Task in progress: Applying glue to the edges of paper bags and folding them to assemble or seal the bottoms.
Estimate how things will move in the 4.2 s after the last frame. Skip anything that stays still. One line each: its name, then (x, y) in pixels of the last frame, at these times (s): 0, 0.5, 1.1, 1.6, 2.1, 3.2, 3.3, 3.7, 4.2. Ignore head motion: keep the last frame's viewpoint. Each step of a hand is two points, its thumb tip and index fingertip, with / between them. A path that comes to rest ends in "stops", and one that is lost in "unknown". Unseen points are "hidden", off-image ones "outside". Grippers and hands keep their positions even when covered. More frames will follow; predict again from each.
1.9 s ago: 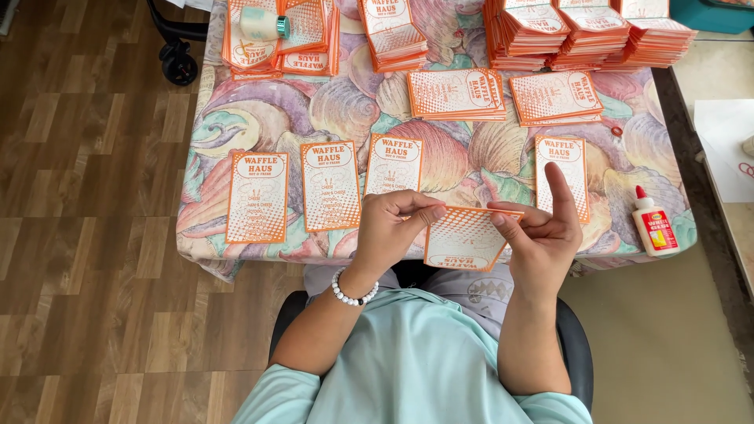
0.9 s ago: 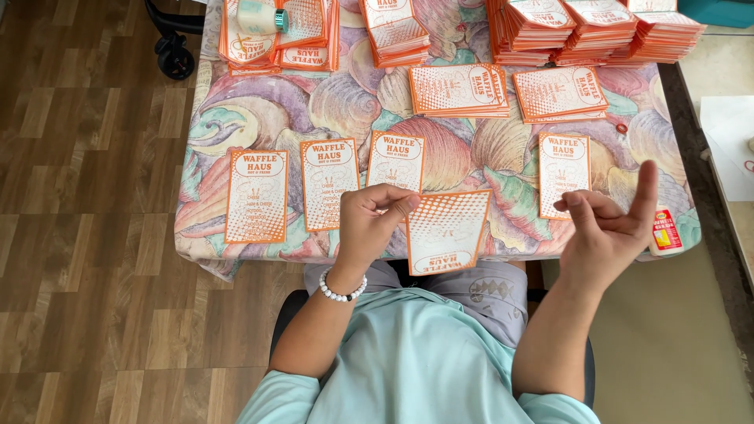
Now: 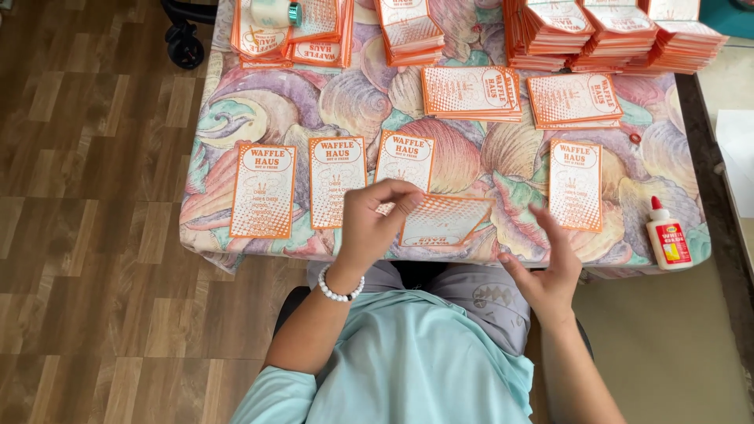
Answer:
orange and white Waffle Haus paper bag: (445, 220) (444, 230) (451, 199) (481, 233) (485, 240) (463, 226) (467, 225) (481, 237) (479, 241)
left hand: (419, 192)/(422, 190) (433, 211)/(433, 212) (388, 179)/(390, 183) (433, 206)/(428, 201) (432, 204)/(433, 203) (431, 205)/(431, 207) (426, 203)/(426, 205) (420, 205)/(421, 207) (416, 210)/(415, 208)
right hand: (496, 256)/(543, 208) (465, 218)/(542, 156) (475, 217)/(519, 176) (535, 219)/(603, 175) (541, 219)/(629, 178) (473, 208)/(484, 212) (494, 212)/(503, 216) (533, 235)/(565, 197) (547, 225)/(599, 193)

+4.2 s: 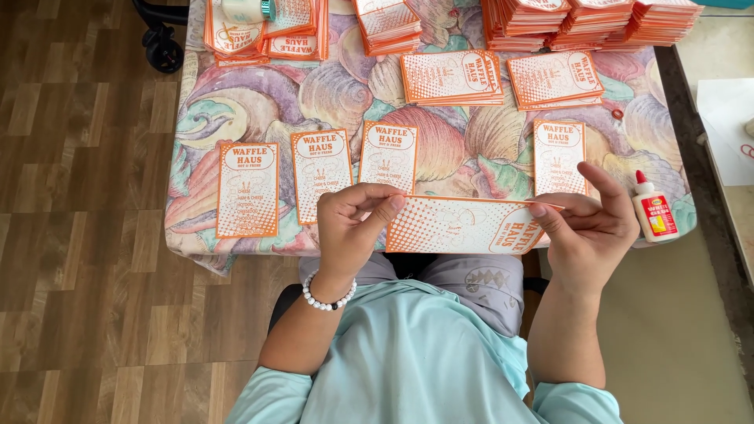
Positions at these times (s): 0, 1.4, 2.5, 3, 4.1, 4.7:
orange and white Waffle Haus paper bag: (467, 225) (462, 229) (458, 227) (455, 221) (444, 207) (441, 214)
left hand: (401, 198)/(400, 196) (401, 198)/(399, 197) (395, 201)/(394, 197) (391, 198)/(389, 191) (415, 195)/(416, 157) (406, 200)/(403, 162)
right hand: (533, 205)/(582, 169) (513, 231)/(556, 184) (524, 207)/(598, 146) (521, 200)/(595, 135) (480, 181)/(488, 183) (486, 183)/(486, 182)

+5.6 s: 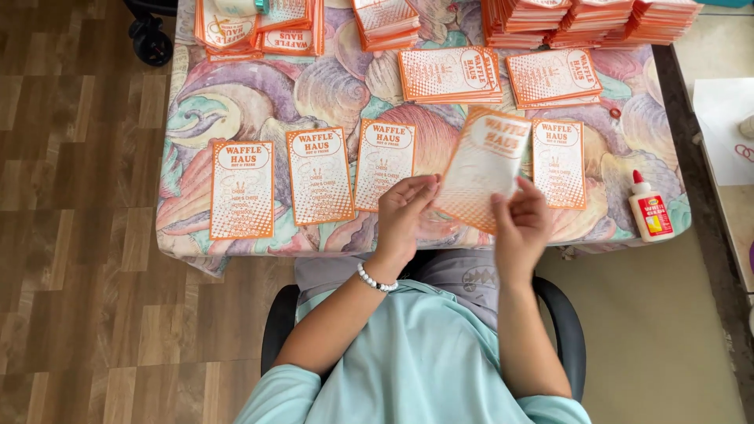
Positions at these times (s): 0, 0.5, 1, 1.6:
orange and white Waffle Haus paper bag: (482, 168) (559, 154) (564, 159) (564, 159)
left hand: (436, 185)/(435, 177) (419, 197)/(397, 173) (397, 180)/(396, 183) (385, 201)/(373, 210)
right hand: (495, 197)/(516, 179) (538, 168)/(560, 162) (481, 206)/(481, 210) (456, 219)/(455, 222)

